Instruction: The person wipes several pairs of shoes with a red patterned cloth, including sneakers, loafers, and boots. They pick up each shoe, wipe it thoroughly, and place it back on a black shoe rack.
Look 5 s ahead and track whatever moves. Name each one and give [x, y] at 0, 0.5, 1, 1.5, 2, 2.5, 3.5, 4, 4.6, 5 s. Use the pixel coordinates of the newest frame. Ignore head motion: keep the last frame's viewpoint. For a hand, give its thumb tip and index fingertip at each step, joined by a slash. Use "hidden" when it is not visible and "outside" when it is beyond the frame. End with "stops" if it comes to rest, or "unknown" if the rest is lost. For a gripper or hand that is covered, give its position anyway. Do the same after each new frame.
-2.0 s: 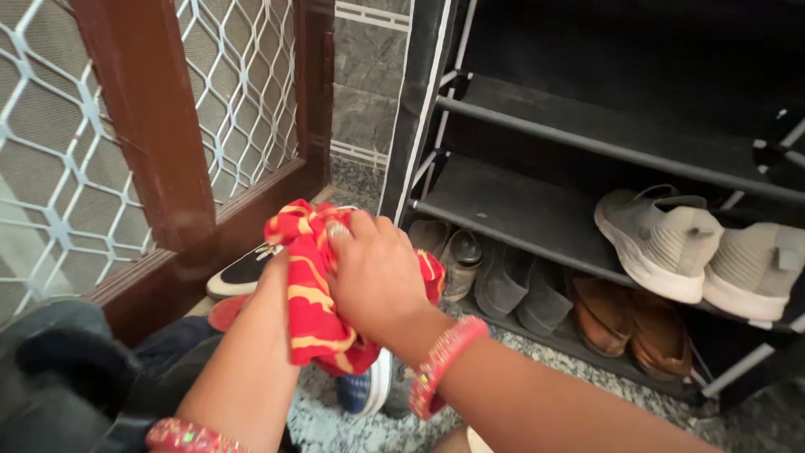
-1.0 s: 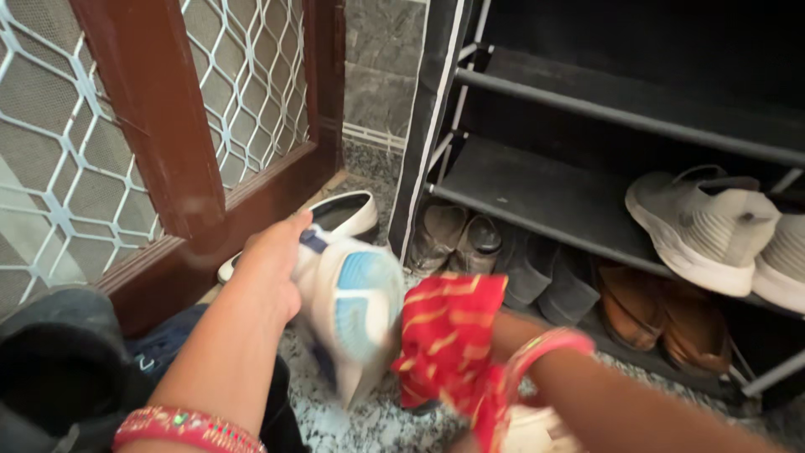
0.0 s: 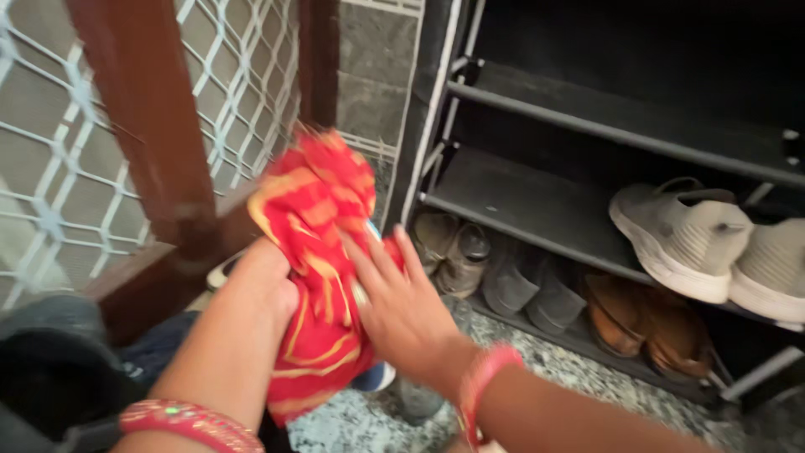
red cloth with yellow stripes: [317, 258] [314, 261] [487, 206] [451, 278] [487, 333] [444, 294] [436, 314] [434, 324] [432, 344] [473, 190]
blue and white sneaker: [365, 359] [379, 303] [393, 249] [402, 291] [418, 309] [398, 318] [389, 386] [378, 382] [396, 356] [373, 283]
left hand: [334, 220]/[357, 214] [333, 207]/[357, 203] [342, 187]/[355, 189] [398, 234]/[411, 234] [399, 232]/[394, 246] [389, 243]/[390, 253] [395, 309]/[390, 309] [360, 303]/[358, 312] [387, 274]/[403, 274] [332, 198]/[374, 203]
right hand: [362, 324]/[355, 282] [328, 269]/[318, 235] [507, 169]/[496, 138] [450, 222]/[442, 230] [477, 283]/[466, 287] [414, 239]/[400, 230] [431, 261]/[426, 239] [426, 275]/[425, 259] [423, 309]/[411, 286] [475, 123]/[464, 103]

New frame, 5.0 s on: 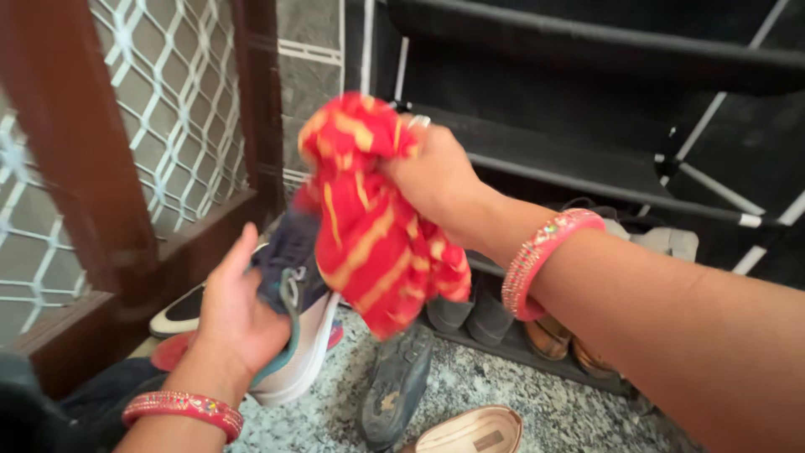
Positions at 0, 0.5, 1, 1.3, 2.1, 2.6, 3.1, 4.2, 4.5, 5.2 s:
red cloth with yellow stripes: [374, 220] [254, 203] [347, 179] [252, 211] [259, 173] [693, 273] [724, 296] [642, 332] [685, 308] [635, 319]
blue and white sneaker: [296, 308] [327, 249] [350, 273] [348, 257] [320, 267] [410, 233] [478, 269] [505, 282] [486, 264] [505, 259]
left hand: [252, 233]/[295, 235] [142, 175]/[258, 154] [200, 152]/[361, 192] [172, 169]/[296, 181] [133, 157]/[281, 175] [352, 116]/[426, 150] [500, 179]/[526, 204] [593, 301]/[567, 251] [556, 254]/[546, 226] [543, 255]/[540, 224]
right hand: [368, 164]/[360, 148] [269, 273]/[264, 213] [318, 163]/[369, 160] [234, 208]/[253, 192] [260, 175]/[268, 166] [637, 199]/[652, 181] [688, 238]/[661, 212] [610, 282]/[588, 246] [659, 257]/[643, 233] [608, 266]/[619, 228]

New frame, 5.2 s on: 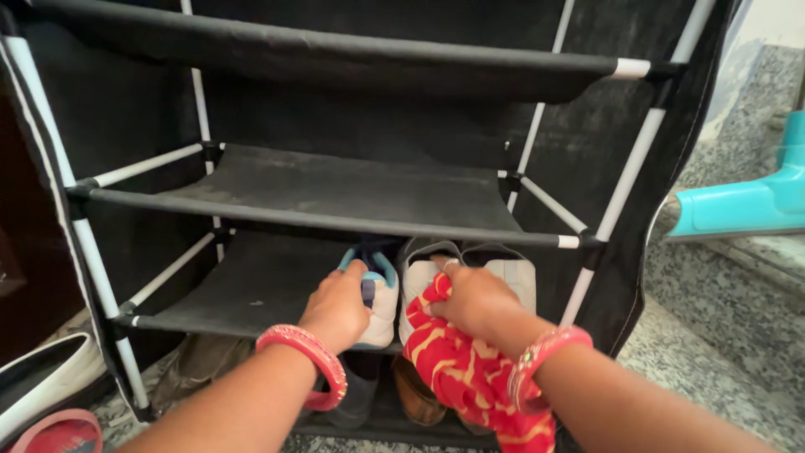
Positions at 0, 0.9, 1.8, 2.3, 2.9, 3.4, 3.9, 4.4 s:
red cloth with yellow stripes: [465, 365] outside hidden hidden outside outside outside outside
blue and white sneaker: [374, 296] [384, 262] stops
left hand: [365, 309]/[362, 272] outside unknown
right hand: [430, 311]/[443, 261] outside unknown

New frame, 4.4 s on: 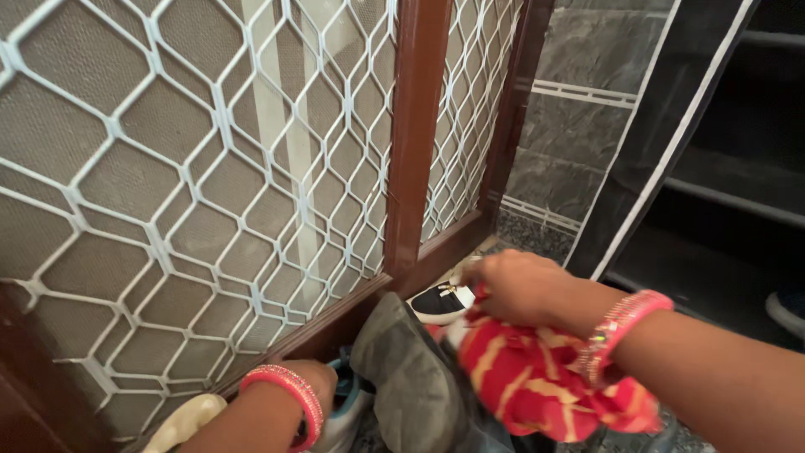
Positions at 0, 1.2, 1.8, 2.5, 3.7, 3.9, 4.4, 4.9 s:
red cloth with yellow stripes: [543, 377] outside outside [743, 277] [627, 250] [630, 209] [636, 243] [770, 232]
blue and white sneaker: [340, 403] [689, 408] [621, 385] [731, 370] outside outside outside outside
white and black loafer: [455, 337] [704, 406] stops
left hand: [338, 359]/[331, 354] [568, 349]/[552, 326] [586, 345]/[581, 352] [573, 296]/[602, 296] [553, 231]/[628, 225] [556, 211]/[680, 213] [486, 232]/[578, 229] [610, 214]/[721, 220]
right hand: [478, 317]/[464, 287] outside/[758, 280] [713, 384]/[681, 357] [777, 196]/[764, 188] [591, 267]/[580, 230] [633, 191]/[614, 158] [533, 273]/[536, 242] [660, 177]/[662, 161]

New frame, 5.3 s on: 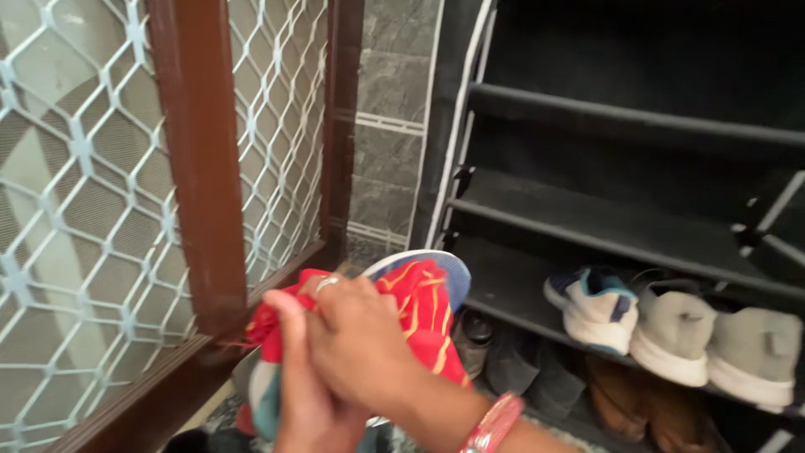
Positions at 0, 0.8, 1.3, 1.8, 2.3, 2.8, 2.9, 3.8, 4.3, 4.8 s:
red cloth with yellow stripes: [402, 315] [362, 318] [466, 342] [369, 322] [376, 321] [414, 304] [422, 304] [528, 318] [325, 245] [413, 259]
blue and white sneaker: [365, 321] [349, 336] [347, 339] [335, 349] [304, 329] [332, 311] [328, 316] [332, 285] [299, 284] [374, 320]
left hand: [269, 288]/[360, 273] [248, 303]/[333, 294] [432, 365]/[425, 313] [415, 366]/[416, 330] [397, 333]/[400, 317] [392, 344]/[389, 320] [388, 342]/[385, 320] [340, 288]/[335, 275] [259, 288]/[300, 272] [322, 294]/[346, 282]
right hand: [312, 314]/[309, 296] [323, 345]/[328, 328] [399, 267]/[393, 259] [337, 291]/[332, 292] [301, 274]/[289, 268] [384, 244]/[379, 235] [399, 244]/[395, 238] [472, 246]/[475, 242] [285, 286]/[305, 242] [359, 196]/[366, 184]

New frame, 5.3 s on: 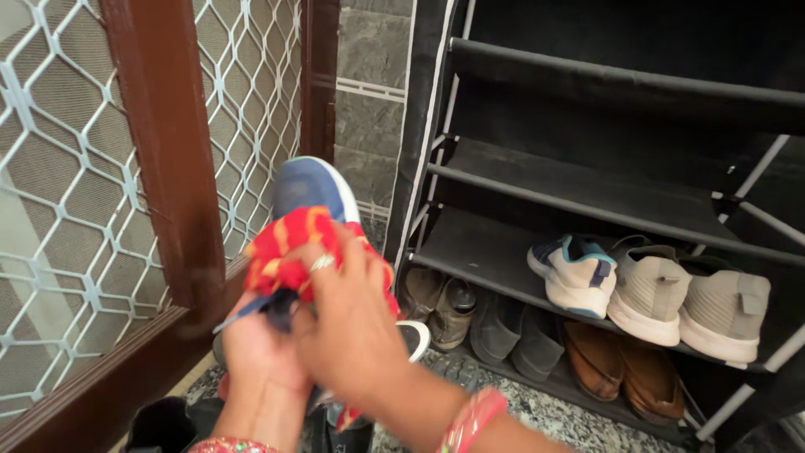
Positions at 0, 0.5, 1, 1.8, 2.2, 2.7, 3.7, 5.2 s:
red cloth with yellow stripes: [308, 258] [389, 295] [293, 230] [294, 277] [282, 282] [244, 260] [255, 293] [297, 302]
blue and white sneaker: [308, 258] [351, 309] [311, 328] [315, 363] [293, 379] [288, 384] [302, 387] [310, 385]
left hand: [261, 266]/[293, 241] [369, 332]/[353, 323] [277, 239]/[307, 237] [256, 245]/[306, 250] [207, 247]/[285, 247] [189, 255]/[254, 245] [194, 270]/[270, 252] [225, 265]/[301, 259]
right hand: [303, 310]/[300, 249] [366, 248]/[353, 212] [302, 227]/[304, 200] [280, 266]/[298, 246] [279, 326]/[276, 276] [226, 280]/[244, 250] [247, 279]/[270, 255] [310, 281]/[318, 258]

